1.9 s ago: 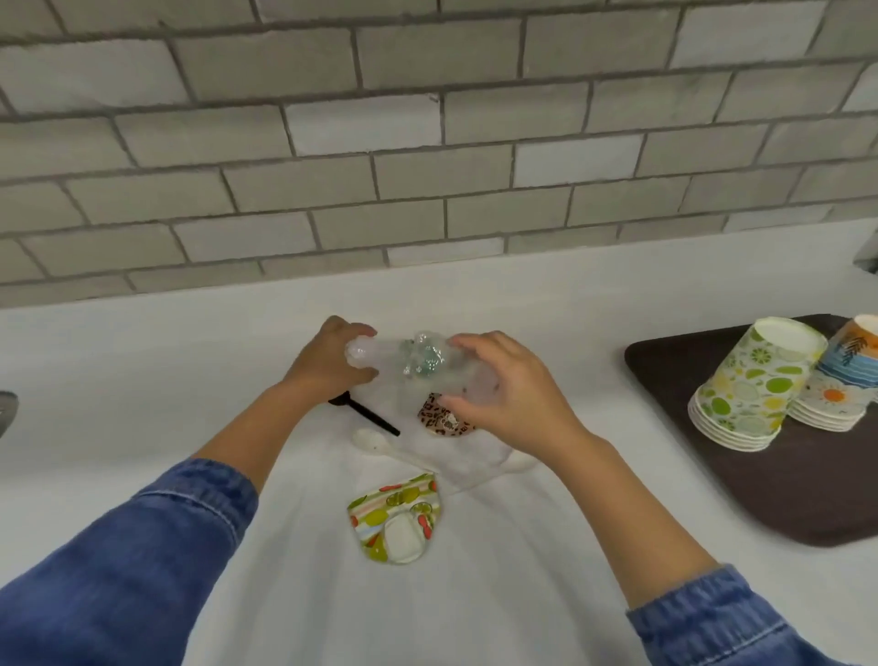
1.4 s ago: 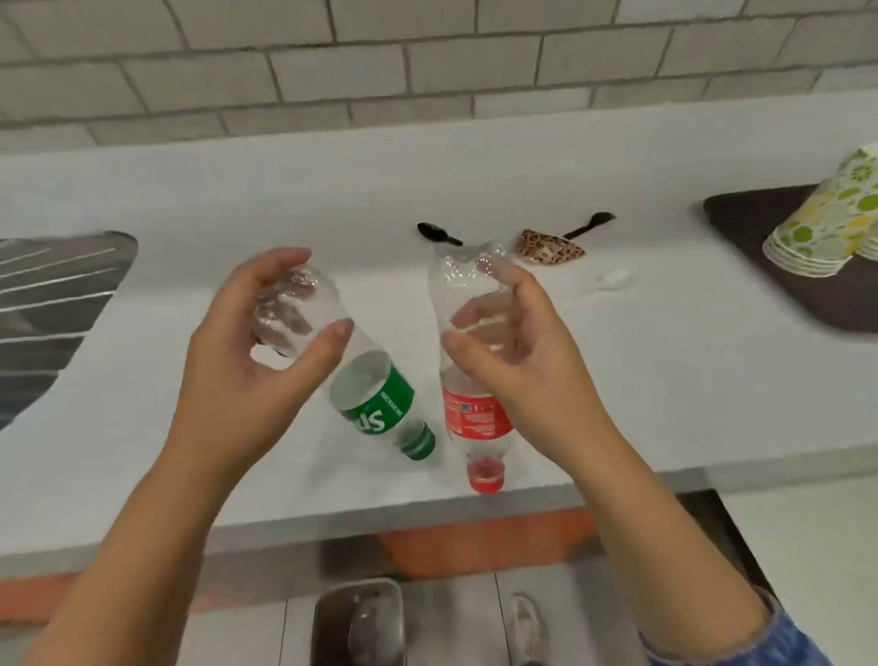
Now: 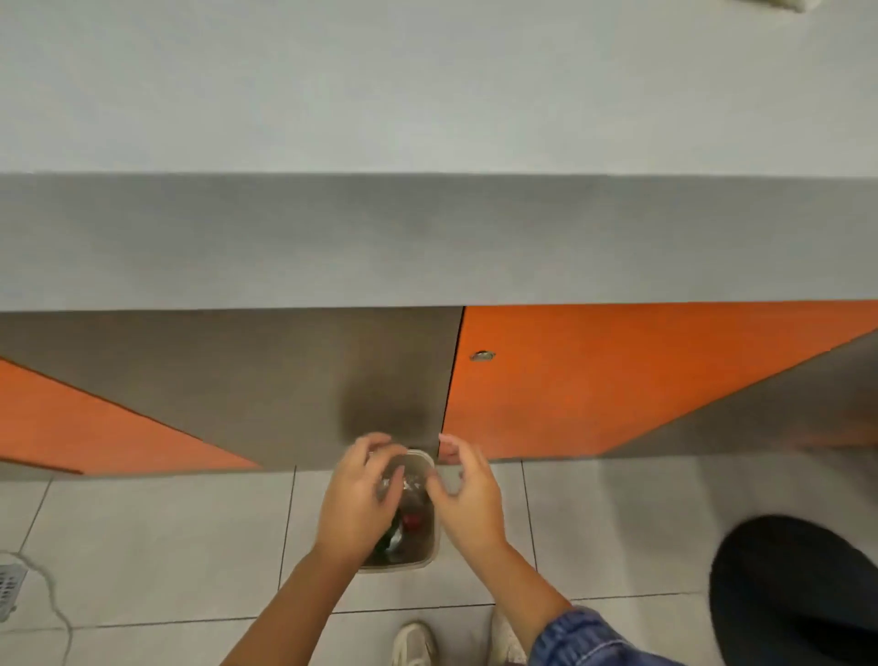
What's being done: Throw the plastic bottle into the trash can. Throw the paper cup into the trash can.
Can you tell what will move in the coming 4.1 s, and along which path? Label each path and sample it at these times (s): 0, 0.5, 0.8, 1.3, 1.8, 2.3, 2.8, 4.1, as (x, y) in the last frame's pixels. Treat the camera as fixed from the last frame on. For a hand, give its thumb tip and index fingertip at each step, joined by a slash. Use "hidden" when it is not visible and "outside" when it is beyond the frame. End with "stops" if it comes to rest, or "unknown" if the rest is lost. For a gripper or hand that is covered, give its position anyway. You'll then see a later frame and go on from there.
crushed green fruit-print paper cup: outside outside outside (722, 15) (739, 9) outside (353, 469) hidden
crushed leopard-print paper cup: outside outside outside outside outside outside (433, 451) hidden
left hand: (402, 468)/(405, 449) outside outside outside/(757, 1) outside outside (349, 473)/(352, 443) outside
right hand: (426, 471)/(434, 435) outside outside outside outside outside (425, 457)/(420, 445) outside

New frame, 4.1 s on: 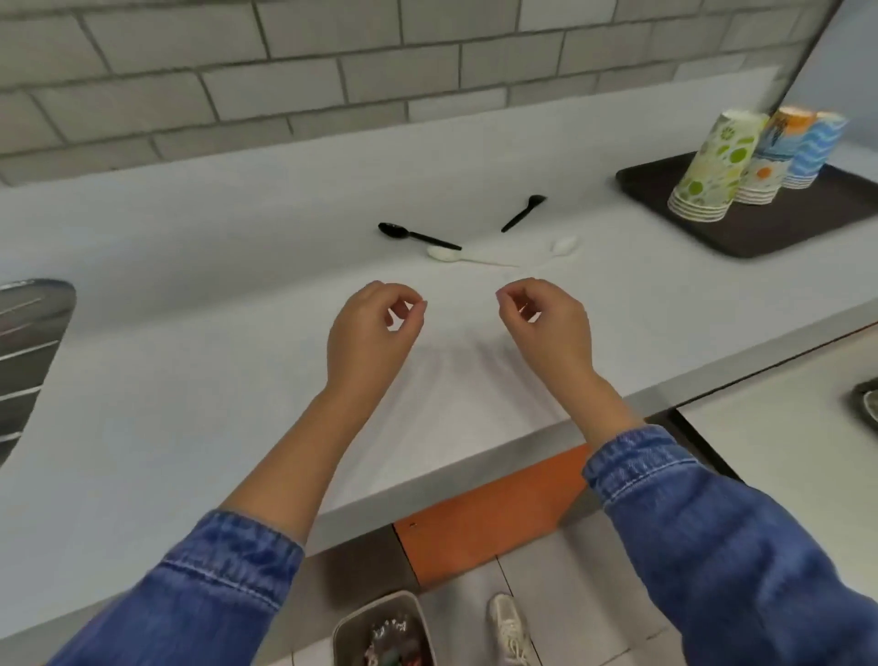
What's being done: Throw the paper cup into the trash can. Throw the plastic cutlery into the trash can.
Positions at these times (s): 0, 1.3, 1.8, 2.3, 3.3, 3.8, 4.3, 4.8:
white plastic spoon: (466, 258) (439, 235) (416, 203) (413, 219) (293, 622) outside hidden hidden
white plastic spoon: (551, 253) (544, 221) (532, 193) (520, 219) (391, 598) (413, 650) hidden hidden
black plastic spoon: (417, 236) (417, 236) (428, 231) (401, 216) outside outside hidden hidden
black plastic fork: (524, 211) (524, 211) (522, 215) (505, 208) (381, 653) outside hidden hidden
left hand: (419, 303)/(421, 306) (456, 268)/(458, 262) (424, 228)/(407, 217) (400, 245)/(383, 229) (290, 626)/(320, 663) outside (363, 645)/(369, 643) (433, 525)/(445, 516)
right hand: (504, 297)/(498, 303) (547, 231)/(537, 230) (537, 188)/(541, 208) (529, 215)/(528, 224) (353, 617)/(342, 647) outside (387, 629)/(390, 636) (460, 514)/(462, 537)

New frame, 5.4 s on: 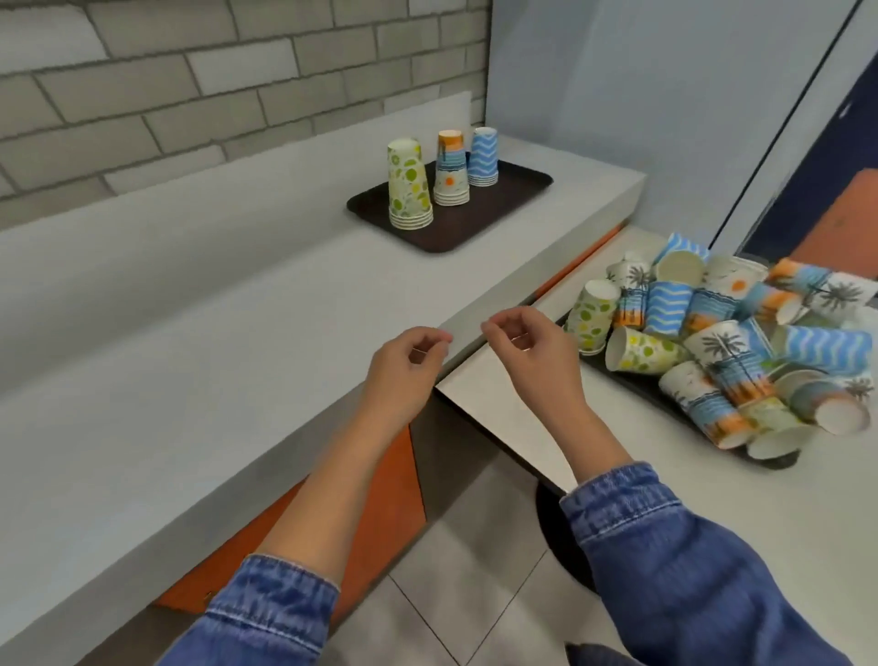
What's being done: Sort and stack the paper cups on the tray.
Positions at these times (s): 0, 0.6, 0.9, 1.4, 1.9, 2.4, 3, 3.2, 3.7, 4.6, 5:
beach-print paper cup: (820, 286) (820, 286) (820, 286) (820, 286) (817, 279) (821, 276) (856, 242) (873, 234) (834, 218) (719, 196) (666, 172)
beach-print paper cup stack: (722, 293) (722, 293) (722, 293) (722, 293) (722, 293) (726, 291) (718, 293) (728, 277) (733, 266) (682, 239) (629, 223)
left hand: (444, 341)/(455, 337) (579, 272)/(585, 270) (633, 257)/(640, 247) (689, 250)/(692, 237) (709, 292)/(703, 282) (753, 271)/(703, 255) (765, 284)/(702, 276) (771, 273)/(714, 258) (767, 273)/(738, 236) (723, 240)/(687, 210) (669, 215)/(645, 187)
right hand: (485, 322)/(488, 324) (643, 271)/(649, 272) (753, 258)/(767, 253) (792, 269)/(822, 239) (780, 280)/(812, 263) (790, 275)/(813, 252) (828, 233)/(863, 211) (848, 223)/outside (819, 250)/(801, 197) (797, 232)/(808, 192) (824, 326)/(841, 310)

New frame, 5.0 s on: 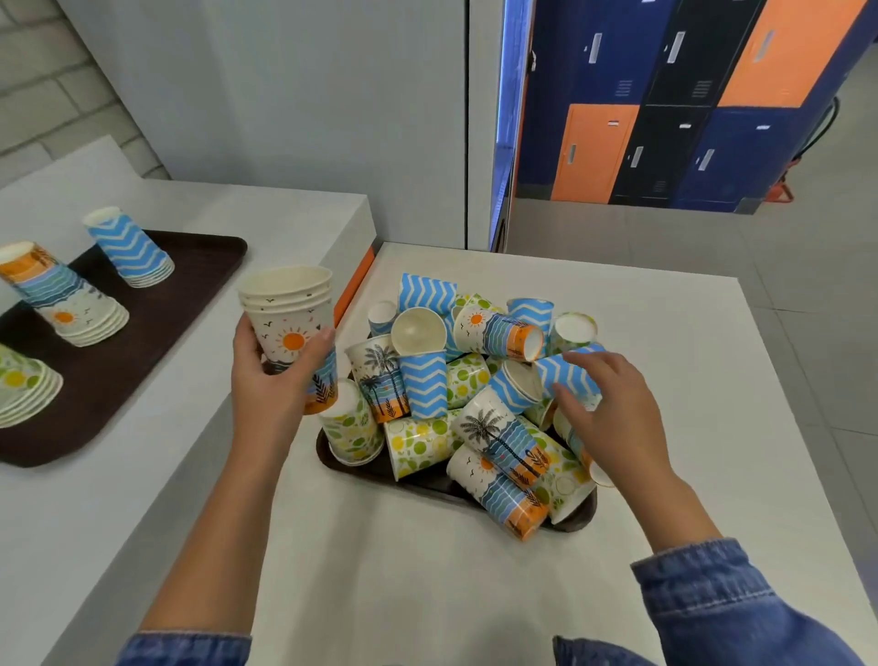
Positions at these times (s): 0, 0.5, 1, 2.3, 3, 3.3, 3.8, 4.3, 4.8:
beach-print paper cup: (285, 284) (372, 314) (384, 315) (343, 346) hidden hidden hidden hidden hidden
beach-print paper cup stack: (295, 343) (373, 367) (384, 368) (342, 393) (368, 390) (363, 389) (378, 393) (407, 395) (370, 380)
beach-print paper cup: (582, 442) (593, 431) (598, 431) (549, 317) (381, 338) (367, 342) (387, 352) (416, 359) hidden
beach-print paper cup: (502, 438) (502, 438) (502, 438) (502, 438) (502, 438) (498, 433) (498, 427) (464, 295) (376, 336)
left hand: (327, 332)/(282, 299) (405, 363)/(359, 328) (421, 364)/(368, 325) (373, 399)/(325, 352) (400, 403)/(349, 351) (394, 402)/(344, 350) (407, 407)/(357, 353) (431, 419)/(388, 362) (402, 400)/(349, 350)
right hand: (556, 386)/(566, 357) (564, 447)/(626, 419) (599, 450)/(626, 415) (540, 349)/(509, 329) (402, 365)/(449, 310) (482, 435)/(528, 388) (476, 440)/(511, 400) (438, 316)/(475, 280) (451, 457)/(498, 405)

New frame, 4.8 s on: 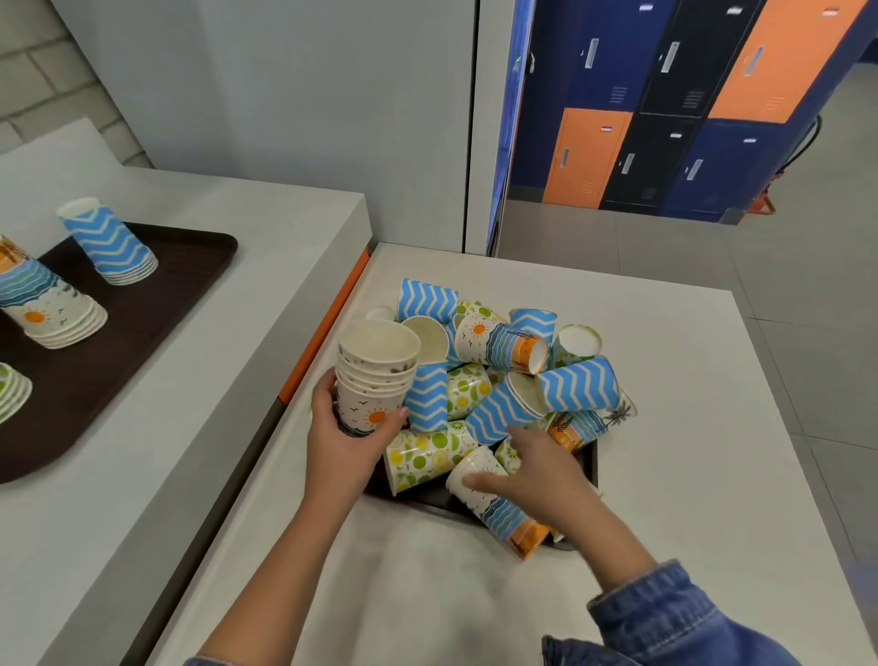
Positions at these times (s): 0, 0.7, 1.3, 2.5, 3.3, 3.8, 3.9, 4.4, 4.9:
beach-print paper cup stack: (372, 394) (334, 397) (397, 417) (399, 401) (403, 401) (463, 435) (483, 442) (441, 467) (470, 458)
beach-print paper cup: (379, 347) (333, 348) (407, 376) hidden hidden hidden hidden hidden hidden
beach-print paper cup: (495, 501) (486, 475) (465, 298) (399, 355) (399, 359) (456, 398) (476, 403) (478, 459) hidden
left hand: (407, 417)/(352, 363) (368, 417)/(315, 371) (427, 446)/(378, 391) (430, 433)/(377, 378) (431, 434)/(380, 378) (499, 474)/(449, 411) (508, 480)/(472, 417) (429, 521)/(432, 442) (447, 474)/(468, 446)
right hand: (457, 478)/(504, 421) (463, 485)/(494, 449) (450, 297)/(491, 268) (591, 424)/(616, 435) (580, 414)/(592, 418) (575, 437)/(619, 441) (576, 438)/(620, 442) (578, 460)/(590, 473) (581, 465)/(600, 480)

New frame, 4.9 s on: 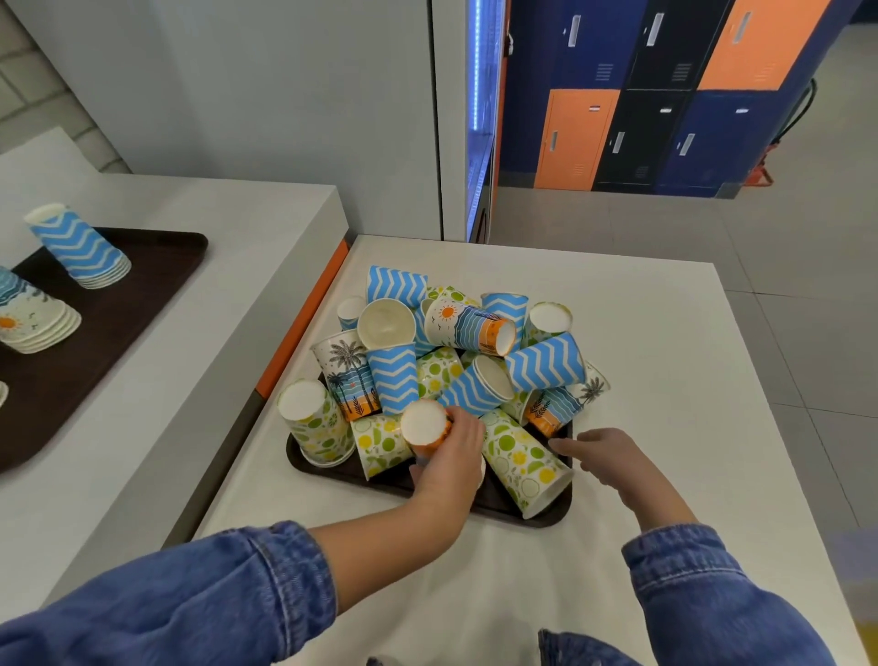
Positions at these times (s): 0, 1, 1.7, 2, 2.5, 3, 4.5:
beach-print paper cup stack: (436, 439) (454, 452) stops
blue wave-pattern paper cup: (397, 287) (397, 287) (402, 289) (403, 290) (370, 247) (346, 292) (341, 319)
blue wave-pattern paper cup: (545, 363) (545, 363) (528, 363) (532, 363) (528, 354) (493, 292) (326, 278)
left hand: (414, 457)/(437, 428) (338, 305)/(332, 290) (393, 295)/(409, 256) (400, 303)/(415, 263) (372, 264)/(368, 222) (350, 300)/(338, 263) (303, 308)/(305, 281)
right hand: (549, 442)/(572, 456) (556, 355)/(573, 373) (562, 402)/(532, 344) (569, 401)/(533, 352) (557, 382)/(524, 342) (495, 320)/(484, 268) (324, 292)/(330, 250)

